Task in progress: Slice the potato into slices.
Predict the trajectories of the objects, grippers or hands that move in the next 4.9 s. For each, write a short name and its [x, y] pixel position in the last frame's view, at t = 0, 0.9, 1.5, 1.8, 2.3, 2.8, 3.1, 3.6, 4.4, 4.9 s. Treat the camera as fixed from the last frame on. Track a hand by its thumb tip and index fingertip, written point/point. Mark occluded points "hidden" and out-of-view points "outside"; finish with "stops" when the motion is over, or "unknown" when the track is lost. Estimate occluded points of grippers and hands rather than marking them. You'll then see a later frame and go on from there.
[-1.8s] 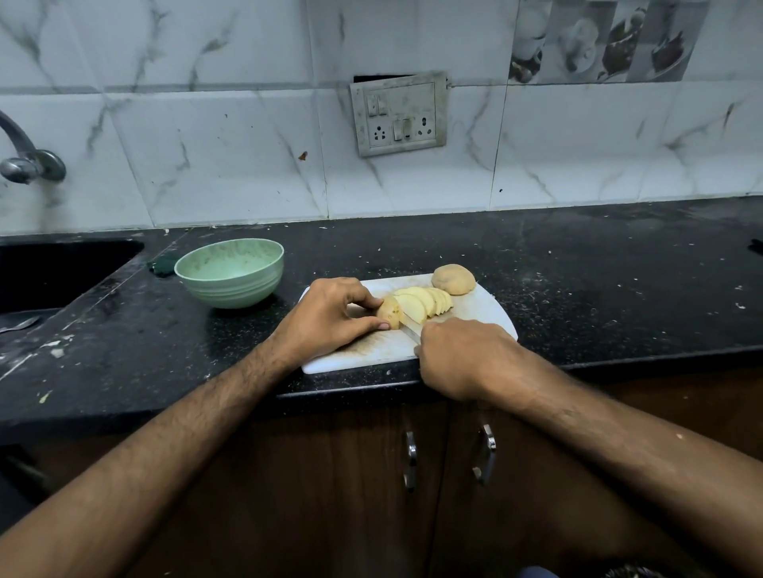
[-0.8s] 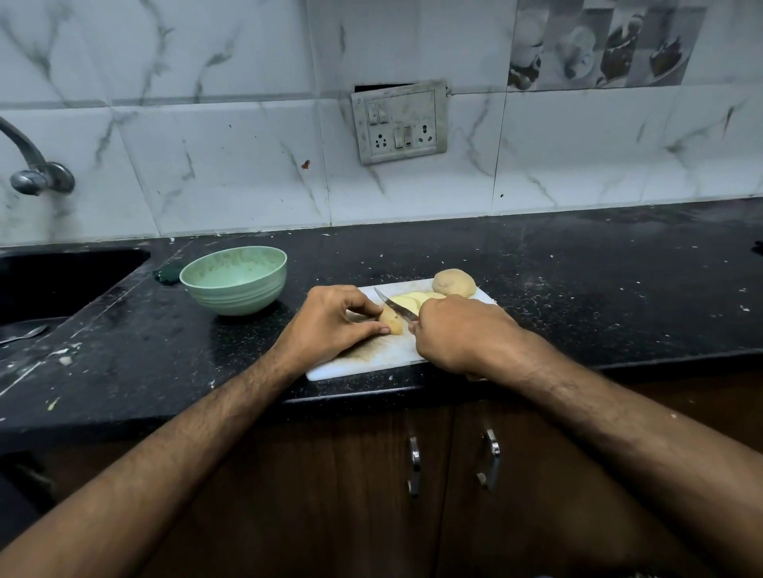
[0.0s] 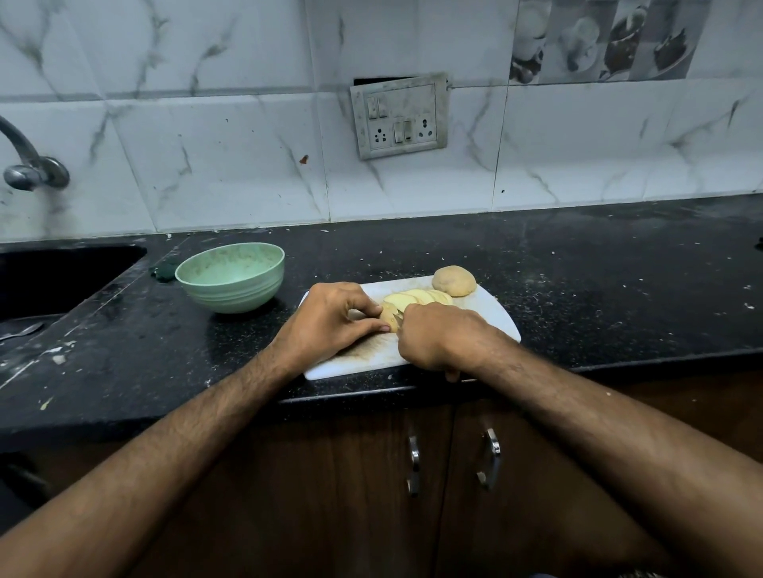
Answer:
knife with red handle: [399, 317] [415, 313] [399, 315] [398, 318] [399, 319] [396, 323] [408, 337] [422, 338] [415, 326] [407, 316]
cut potato chunk: [389, 315] [387, 318] [387, 320] [388, 321] [388, 321] [387, 320] [386, 319] [389, 320] [377, 326] [380, 327]
left hand: [389, 325]/[378, 315] [386, 325]/[378, 316] [380, 325]/[394, 309] [384, 327]/[394, 313] [386, 327]/[396, 313] [387, 327]/[397, 312] [388, 328]/[397, 313] [386, 325]/[397, 303] [371, 326]/[379, 316] [370, 326]/[377, 323]
right hand: [413, 333]/[413, 334] [429, 324]/[453, 340] [420, 329]/[429, 331] [423, 335]/[423, 337] [415, 334]/[421, 335] [411, 342]/[410, 334] [424, 357]/[428, 355] [434, 346]/[457, 368] [429, 330]/[452, 350] [423, 325]/[448, 347]

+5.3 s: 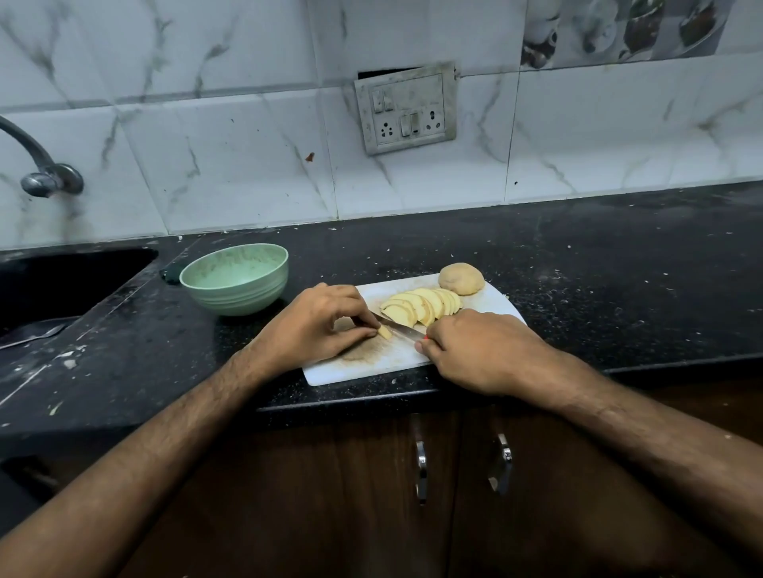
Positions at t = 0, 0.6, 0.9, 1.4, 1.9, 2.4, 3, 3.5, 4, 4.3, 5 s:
knife with red handle: [404, 330] [402, 328] [399, 327] [428, 343] [444, 333] [427, 331] [415, 315] [417, 337] [438, 335] [423, 340] [410, 329]
right hand: [416, 337]/[439, 351] [415, 334]/[435, 349] [410, 336]/[435, 347] [441, 354]/[473, 366] [465, 336]/[496, 350] [447, 337]/[474, 354] [437, 323]/[468, 343] [433, 343]/[453, 354] [456, 340]/[483, 356] [439, 346]/[469, 360] [426, 335]/[455, 350]

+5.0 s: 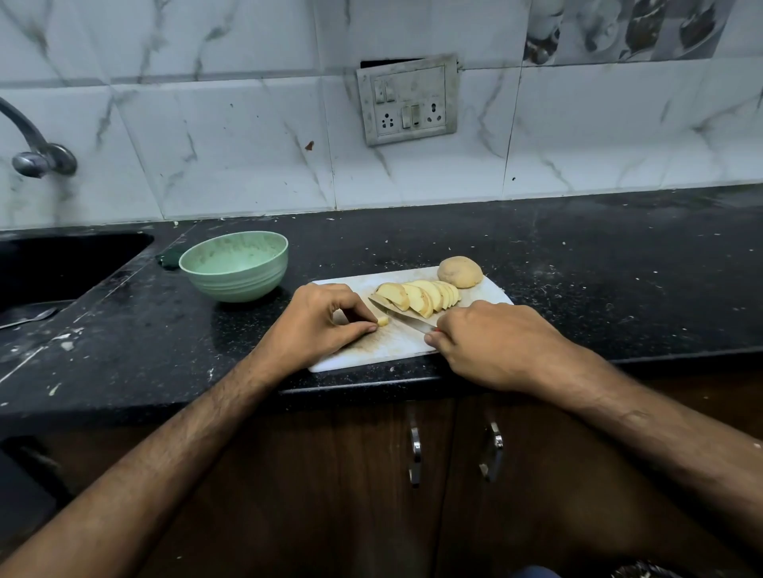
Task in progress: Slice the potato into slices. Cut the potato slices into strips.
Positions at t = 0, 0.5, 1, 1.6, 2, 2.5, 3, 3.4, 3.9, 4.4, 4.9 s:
knife with red handle: [409, 318] [398, 327] [401, 326] [399, 320] [392, 331] [392, 319] [418, 320] [459, 306] [473, 290] [419, 229] [413, 232]
cut potato chunk: [383, 321] [380, 322] [376, 323] [372, 322] [371, 321] [374, 321] [382, 322] [388, 321] [388, 321] [386, 310] [384, 301]
left hand: [376, 329]/[373, 322] [375, 329]/[375, 323] [370, 329]/[371, 322] [370, 329]/[369, 314] [369, 329]/[352, 306] [376, 329]/[368, 294] [378, 325]/[388, 314] [378, 323]/[388, 294] [382, 324]/[394, 302] [398, 323]/[400, 318] [384, 305]/[382, 301]
right hand: [425, 325]/[453, 340] [409, 332]/[428, 340] [419, 332]/[446, 350] [413, 329]/[435, 348] [406, 338]/[426, 350] [405, 321]/[426, 330] [432, 322]/[452, 316] [501, 304]/[526, 295] [515, 291]/[538, 280] [435, 252]/[446, 284] [430, 256]/[435, 291]

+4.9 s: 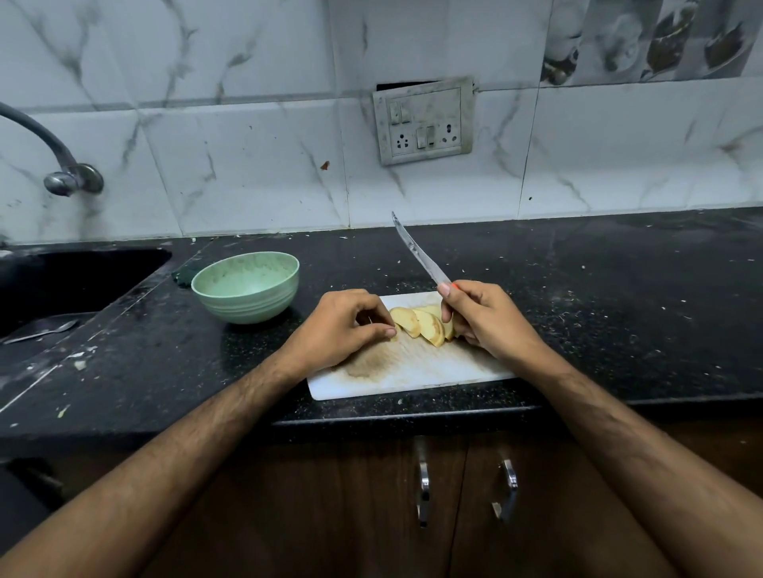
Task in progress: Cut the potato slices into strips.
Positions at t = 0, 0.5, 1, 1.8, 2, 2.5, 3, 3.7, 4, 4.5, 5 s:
knife with red handle: [424, 259] [426, 263] [427, 264] [427, 263] [428, 263] [429, 263] [423, 267] [398, 333] [397, 340] [394, 343] [394, 348]
cut potato chunk: [393, 328] [397, 332] [392, 322] [385, 307] [384, 307] [381, 306] stops
potato slice: [405, 319] [405, 319] [405, 319] [405, 319] [409, 321] [406, 320] [369, 345] [383, 344] [385, 342] [380, 341] [376, 339]
left hand: [394, 332]/[392, 327] [386, 341]/[403, 335] [375, 316]/[380, 312] [388, 299]/[404, 288] [402, 319]/[412, 306] [398, 318]/[396, 308] [362, 331]/[375, 331] [386, 349]/[369, 340] [387, 348]/[370, 341] [388, 344]/[370, 342] [384, 345]/[365, 346]
right hand: [442, 283]/[447, 319] [444, 286]/[447, 320] [442, 287]/[447, 321] [443, 287]/[448, 320] [442, 287]/[447, 320] [444, 286]/[448, 320] [437, 286]/[446, 323] [420, 338]/[450, 359] [415, 342]/[438, 358] [408, 348]/[426, 361] [405, 358]/[429, 367]

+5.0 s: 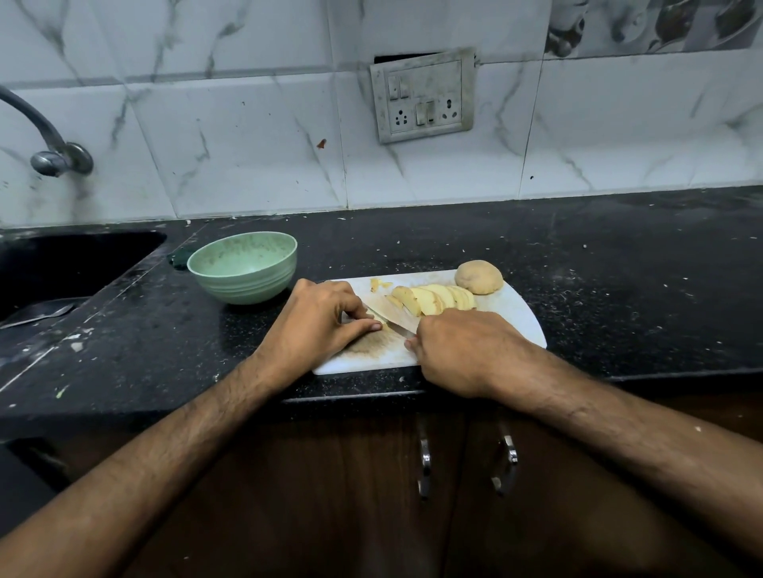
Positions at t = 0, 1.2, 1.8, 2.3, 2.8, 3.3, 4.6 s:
knife with red handle: [395, 325] [390, 326] [424, 330] [420, 328] [406, 333] [403, 329] [396, 337]
left hand: [385, 323]/[366, 325] [377, 325]/[365, 327] [376, 323]/[366, 318] [373, 329]/[367, 308] [366, 330]/[373, 321] [359, 329]/[357, 303] [362, 328]/[360, 300]
right hand: [406, 336]/[430, 344] [407, 339]/[416, 342] [445, 333]/[476, 346] [441, 335]/[471, 357] [421, 338]/[441, 348] [425, 337]/[453, 352] [415, 345]/[433, 354]

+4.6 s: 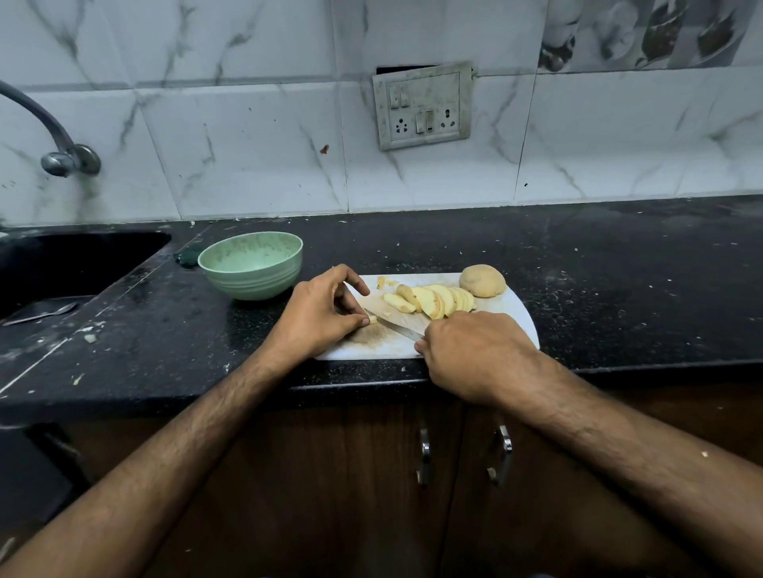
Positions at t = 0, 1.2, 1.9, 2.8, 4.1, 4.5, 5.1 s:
knife with red handle: [399, 329] [414, 332] [451, 263] [426, 246] [428, 245] [427, 246] [422, 257]
potato strip: [399, 303] [399, 303] [399, 303] [399, 303] [404, 302] [402, 305] [393, 320]
left hand: [366, 323]/[364, 296] [375, 326]/[392, 321] [377, 321]/[387, 305] [368, 286]/[369, 285] [398, 304]/[413, 268] [394, 310]/[400, 275] [390, 325]/[393, 307]
right hand: [417, 336]/[433, 345] [427, 332]/[454, 339] [471, 274]/[502, 298] [446, 269]/[459, 303] [445, 267]/[457, 304] [445, 269]/[457, 304] [438, 280]/[454, 310]

